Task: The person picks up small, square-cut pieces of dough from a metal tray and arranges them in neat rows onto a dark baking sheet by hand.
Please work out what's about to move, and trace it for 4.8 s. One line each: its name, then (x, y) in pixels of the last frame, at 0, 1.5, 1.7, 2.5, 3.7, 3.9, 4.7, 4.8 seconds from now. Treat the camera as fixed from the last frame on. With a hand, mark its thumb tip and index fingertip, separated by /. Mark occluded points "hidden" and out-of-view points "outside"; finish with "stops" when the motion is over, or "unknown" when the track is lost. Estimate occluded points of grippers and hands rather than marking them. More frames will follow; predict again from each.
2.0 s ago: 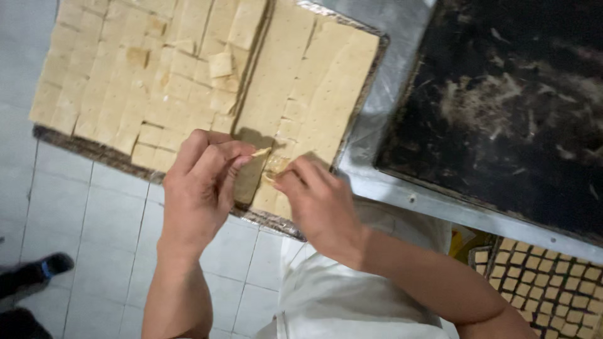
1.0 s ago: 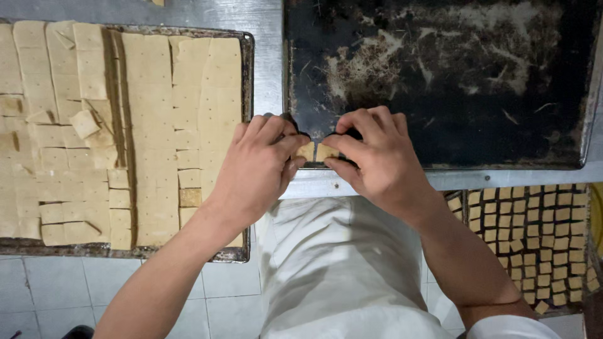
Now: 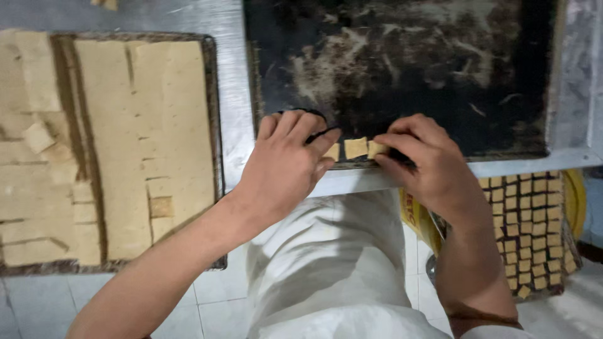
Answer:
square dough piece: hidden hidden hidden hidden (179, 109) (280, 102) (271, 124) (270, 121)
square dough piece: hidden (149, 50) (147, 50) (139, 36) (219, 123) (304, 96) (293, 125) (293, 125)
left hand: (331, 163)/(336, 133) (51, 46)/(58, 40) unknown
right hand: (378, 161)/(377, 138) (149, 60)/(144, 38) (144, 57)/(147, 42) (138, 49)/(139, 30) (229, 121)/(226, 117) (312, 100)/(311, 90) (303, 136)/(303, 106) (306, 127)/(308, 102)

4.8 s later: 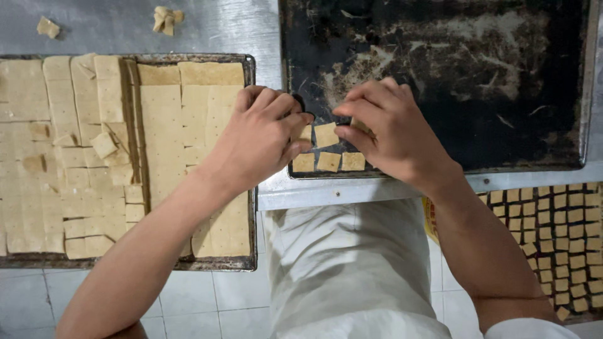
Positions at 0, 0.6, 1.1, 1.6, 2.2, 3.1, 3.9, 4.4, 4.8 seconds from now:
square dough piece: hidden hidden hidden hidden hidden (153, 90) (322, 105) (302, 109) hidden
square dough piece: hidden hidden hidden hidden (216, 93) (203, 65) (354, 95) (332, 108) (358, 101)
left hand: (309, 149)/(309, 120) (343, 144)/(344, 117) (322, 175)/(322, 152) (233, 117)/(233, 103) (160, 100)/(161, 85) (146, 85)/(154, 80) (314, 113)/(318, 89) (303, 124)/(295, 99) (341, 110)/(338, 83)
right hand: (338, 136)/(341, 114) (366, 138)/(365, 118) (396, 156)/(397, 138) (358, 138)/(358, 122) (206, 103)/(210, 85) (203, 67)/(212, 70) (359, 112)/(360, 96) (334, 105)/(334, 89) (396, 187)/(401, 151)

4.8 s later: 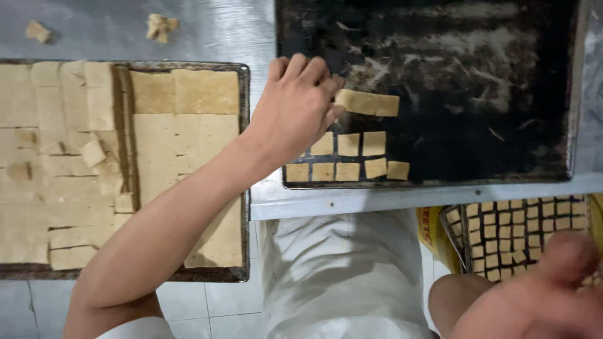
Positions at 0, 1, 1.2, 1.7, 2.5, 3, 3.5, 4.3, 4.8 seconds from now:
square dough piece: (356, 102) (377, 106) (356, 107) stops
square dough piece: hidden hidden hidden hidden hidden hidden hidden (277, 121) (505, 94)
square dough piece: hidden hidden hidden hidden hidden hidden hidden (368, 104) (520, 82)
left hand: (339, 111)/(336, 84) (353, 116)/(353, 95) (351, 118)/(351, 93) (365, 120)/(366, 99) (356, 173)/(362, 166) (218, 156)/(174, 77) (171, 135)/(171, 113) (256, 118)/(261, 114) (483, 102)/(486, 92)
right hand: (395, 189)/(401, 152) (385, 118)/(385, 98) (386, 120)/(388, 94) (394, 122)/(400, 94) (402, 170)/(400, 152) (242, 133)/(238, 105) (192, 138)/(190, 107) (380, 105)/(386, 100) (527, 96)/(540, 89)

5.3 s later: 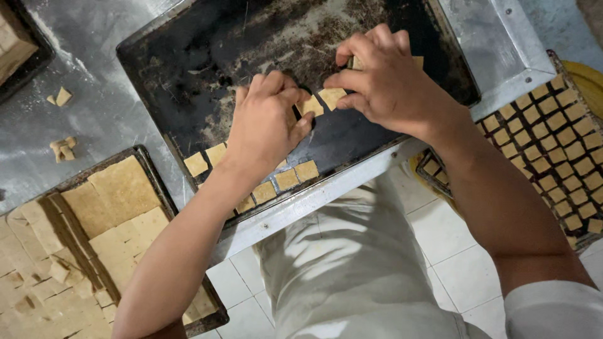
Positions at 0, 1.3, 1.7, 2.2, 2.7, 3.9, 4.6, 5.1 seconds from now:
square dough piece: (310, 106) hidden hidden hidden (321, 115) stops
square dough piece: (356, 63) (399, 57) (400, 63) (409, 70) stops
square dough piece: hidden hidden hidden hidden hidden hidden (298, 158) (314, 140)
left hand: (310, 119)/(307, 96) (374, 84)/(370, 61) (375, 88)/(373, 62) (353, 102)/(344, 60) (88, 180)/(71, 157) (93, 263)/(91, 253) (276, 174)/(281, 160) (312, 154)/(306, 136)
right hand: (339, 111)/(331, 87) (398, 75)/(394, 53) (401, 81)/(393, 52) (352, 219)/(341, 200) (197, 226)/(200, 215) (127, 238)/(121, 232) (346, 131)/(347, 123) (340, 152)/(333, 131)

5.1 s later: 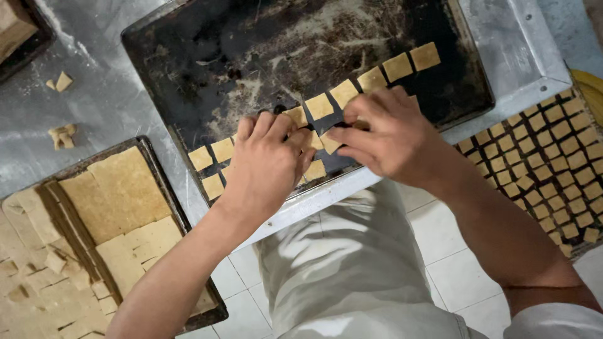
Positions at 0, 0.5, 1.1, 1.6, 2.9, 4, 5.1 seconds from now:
square dough piece: (313, 140) hidden hidden hidden (347, 112) stops
square dough piece: (334, 140) (378, 120) (383, 120) (400, 103) (405, 85) stops
square dough piece: hidden hidden hidden hidden hidden (343, 137) (390, 110)
square dough piece: hidden hidden hidden hidden (0, 294) (369, 114) (430, 79)
left hand: (310, 155)/(305, 136) (344, 155)/(339, 123) (378, 142)/(367, 109) (355, 146)/(349, 116) (72, 265)/(63, 258) (313, 165)/(316, 150) (395, 125)/(390, 101)
right hand: (339, 156)/(333, 133) (379, 140)/(376, 109) (397, 129)/(392, 107) (399, 124)/(398, 96) (101, 252)/(96, 239) (396, 119)/(387, 112) (428, 112)/(427, 91)

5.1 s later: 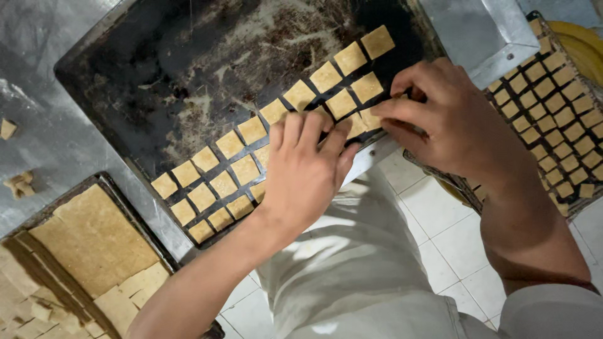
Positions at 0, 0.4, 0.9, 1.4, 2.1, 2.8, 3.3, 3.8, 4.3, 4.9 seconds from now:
square dough piece: (353, 125) (335, 139) (311, 157) (286, 176) (286, 176) (286, 176) (286, 176) hidden hidden hidden
square dough piece: (373, 118) (386, 114) (385, 111) hidden hidden hidden hidden (396, 107) stops
square dough piece: hidden hidden hidden hidden hidden hidden (37, 334) (35, 298) (107, 157) (118, 161)
square dough piece: hidden hidden hidden hidden (55, 322) (51, 321) (54, 325) (99, 203) (139, 132) (143, 123)
left hand: (353, 152)/(345, 129) (369, 146)/(359, 127) (369, 147)/(353, 125) (81, 262)/(56, 235) outside/(33, 322) outside/(15, 327) (39, 337)/(35, 330) (22, 313)/(23, 302) (111, 163)/(107, 152) (113, 155)/(106, 145)
right hand: (385, 133)/(379, 115) (401, 129)/(391, 110) (399, 121)/(389, 102) (283, 180)/(277, 168) (76, 324)/(63, 316) (68, 323)/(57, 314) (68, 324)/(66, 319) (104, 198)/(115, 198) (147, 147)/(140, 127) (136, 134)/(125, 117)

